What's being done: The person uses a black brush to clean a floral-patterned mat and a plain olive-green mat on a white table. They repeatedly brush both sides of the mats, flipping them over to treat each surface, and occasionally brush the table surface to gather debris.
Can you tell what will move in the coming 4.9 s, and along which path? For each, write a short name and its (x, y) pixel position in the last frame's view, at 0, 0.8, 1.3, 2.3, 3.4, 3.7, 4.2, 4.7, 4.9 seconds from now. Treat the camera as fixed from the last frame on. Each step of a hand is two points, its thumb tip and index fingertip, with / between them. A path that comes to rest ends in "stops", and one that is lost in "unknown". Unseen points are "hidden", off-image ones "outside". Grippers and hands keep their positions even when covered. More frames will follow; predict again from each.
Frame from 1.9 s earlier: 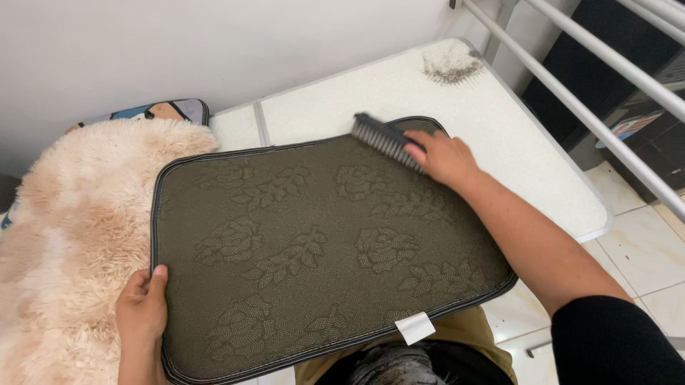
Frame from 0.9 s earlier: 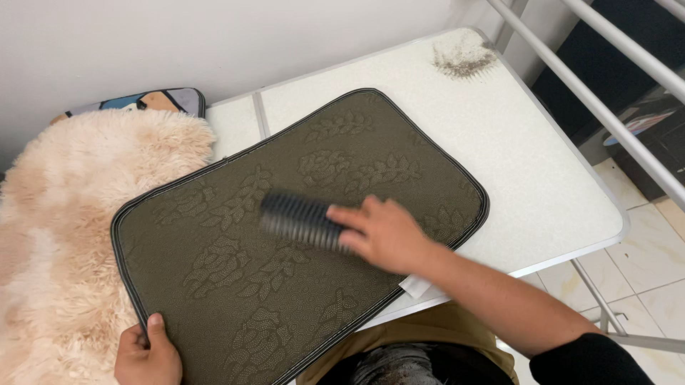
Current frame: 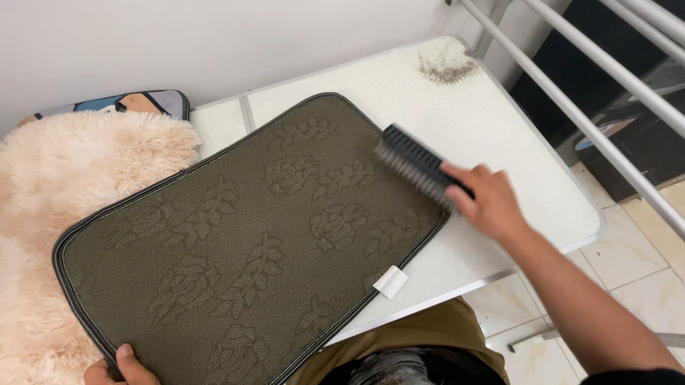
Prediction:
black hand brush: (421, 168) (379, 202) (415, 159) (412, 112) (387, 183) (326, 217) (396, 129) (413, 134) (449, 104)
left hand: (126, 350)/(120, 362) (258, 261)/(208, 232) (355, 223)/(333, 188) (355, 219)/(333, 185) (172, 213)/(200, 187) (173, 211)/(200, 184) (184, 205)/(199, 188) (217, 195)/(221, 180) (266, 201)/(255, 181)
right hand: (448, 190)/(446, 167) (415, 211)/(402, 193) (438, 171)/(439, 159) (421, 131)/(428, 117) (409, 201)/(412, 177) (362, 242)/(356, 212) (419, 146)/(419, 128) (434, 140)/(437, 129) (455, 129)/(467, 118)

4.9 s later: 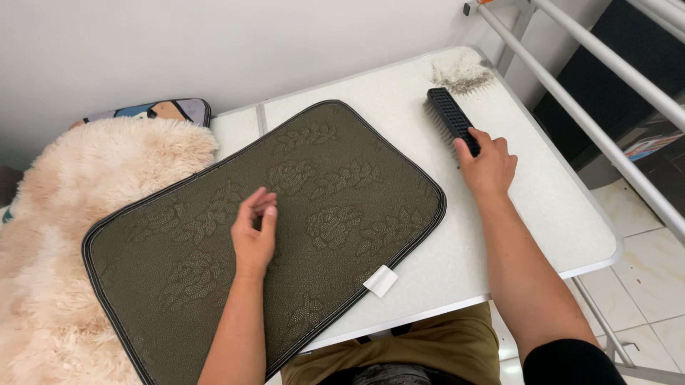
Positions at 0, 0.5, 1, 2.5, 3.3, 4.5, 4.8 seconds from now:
floral mat with olive-green backing: (262, 241) (262, 241) (234, 230) (259, 266) stops
black hand brush: (451, 122) (433, 132) (420, 122) (407, 136) (305, 222) (351, 149) (280, 195)
left hand: (271, 207)/(263, 189) (333, 340)/(326, 291) (218, 303)/(222, 275) (275, 227)/(249, 205) (263, 237)/(243, 215) stops
right hand: (455, 146)/(469, 136) (451, 148)/(457, 138) (449, 152)/(453, 147) (433, 155)/(436, 136) (342, 247)/(331, 222) (362, 175)/(363, 155) (303, 213)/(301, 193)

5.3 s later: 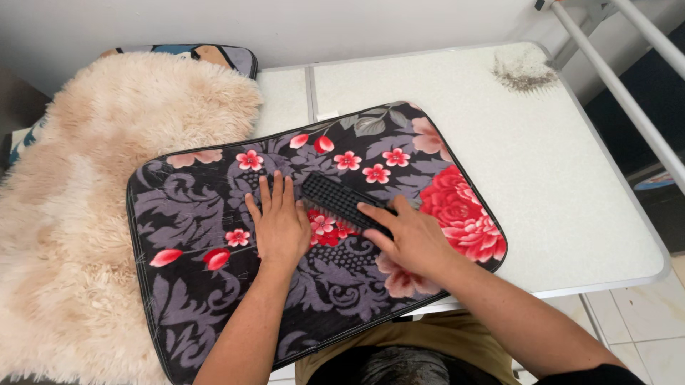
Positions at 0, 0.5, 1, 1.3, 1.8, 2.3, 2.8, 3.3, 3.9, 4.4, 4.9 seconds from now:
black hand brush: (345, 205) (360, 230) (362, 281) (486, 172) (491, 182) (441, 157) (475, 102) (444, 151) (430, 142) (425, 163) (445, 150)
right hand: (371, 239)/(365, 210) (393, 260)/(388, 228) (398, 318)/(385, 283) (495, 211)/(500, 184) (511, 215)/(515, 187) (465, 178)/(463, 156) (491, 116)/(493, 107) (472, 152)/(471, 137) (448, 168)/(457, 147) (452, 183)/(451, 161) (472, 163)/(472, 146)

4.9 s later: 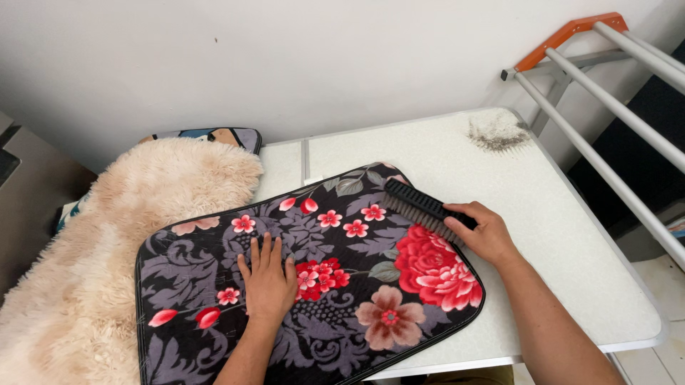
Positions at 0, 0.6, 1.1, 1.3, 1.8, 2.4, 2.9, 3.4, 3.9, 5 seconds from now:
floral mat with olive-green backing: (300, 280) (300, 280) (305, 278) (305, 278) (302, 251) (360, 261) (349, 259) (345, 259) (344, 261) (290, 276)
black hand brush: (424, 211) (433, 200) (436, 197) (438, 193) (441, 194) (393, 199) (402, 182) (385, 217) (403, 245) (363, 311)
left hand: (289, 261)/(276, 239) (291, 261)/(277, 238) (304, 213)/(284, 185) (295, 211)/(278, 188) (198, 204)/(207, 211) (270, 262)/(254, 258) (263, 264)/(250, 261) (261, 260)/(251, 260) (258, 261)/(249, 259) (300, 352)/(299, 345)
right hand: (449, 221)/(448, 206) (455, 212)/(456, 201) (455, 208)/(457, 198) (463, 205)/(461, 197) (462, 206)/(461, 199) (410, 211)/(412, 198) (411, 195)/(421, 182) (402, 231)/(405, 215) (423, 258)/(423, 240) (405, 344)/(394, 309)

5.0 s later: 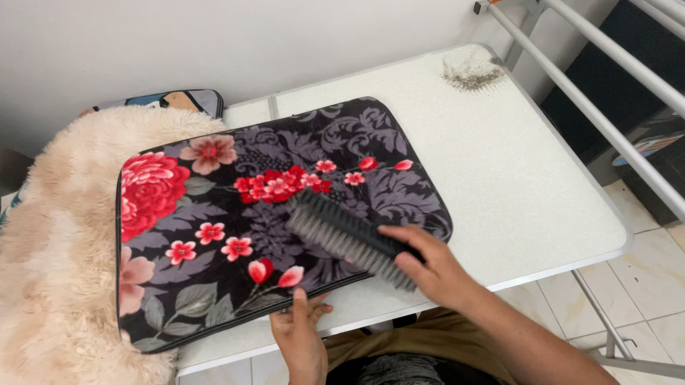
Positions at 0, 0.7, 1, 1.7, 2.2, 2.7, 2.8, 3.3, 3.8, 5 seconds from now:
floral mat with olive-green backing: (278, 214) (281, 229) (273, 243) (282, 236) stops
black hand brush: (353, 238) (351, 245) (414, 150) (398, 133) (263, 173) (399, 133) (365, 167) (386, 189) (414, 151) (458, 209)
left hand: (298, 291)/(296, 286) (298, 318)/(303, 308) (284, 341)/(290, 325) (322, 358)/(329, 360) (280, 221)/(256, 204) (280, 219)/(254, 203) (279, 218)/(253, 201) (277, 218)/(251, 200) (276, 220)/(250, 201) (294, 220)/(272, 196)
right hand: (396, 260)/(382, 232) (389, 261)/(376, 238) (427, 175)/(428, 160) (416, 148)/(418, 134) (280, 193)/(280, 172) (408, 143)/(413, 131) (390, 176)/(383, 157) (419, 191)/(408, 174) (436, 160)/(436, 149) (480, 232)/(480, 210)

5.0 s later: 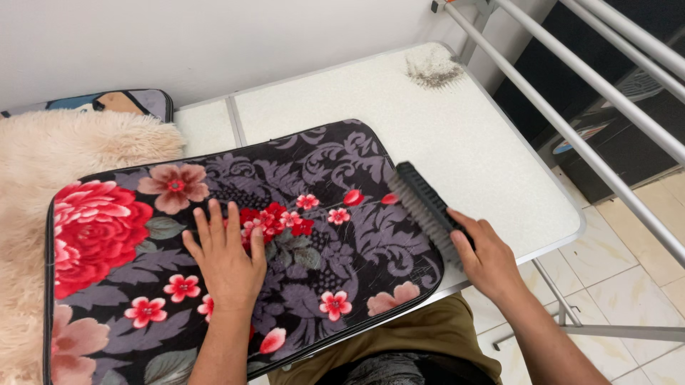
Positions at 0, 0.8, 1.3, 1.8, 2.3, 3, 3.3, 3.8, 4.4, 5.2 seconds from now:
black hand brush: (428, 212) (411, 118) (452, 106) (477, 150) (498, 209) (448, 118) (452, 122) (311, 81) (414, 77) (443, 158)
left hand: (258, 231)/(231, 206) (284, 246)/(271, 216) (284, 246)/(272, 216) (285, 245)/(271, 215) (283, 247)/(268, 217) (274, 250)/(267, 223) (275, 250)/(266, 224) (271, 248)/(261, 223) (274, 244)/(263, 220) (272, 241)/(259, 216)
right hand: (451, 236)/(450, 212) (441, 130)/(439, 117) (481, 118)/(484, 112) (492, 175)/(502, 150) (535, 221)/(510, 192) (485, 124)/(462, 102) (477, 130)/(461, 108) (319, 90)/(326, 83) (418, 92)/(424, 84) (465, 174)/(467, 157)

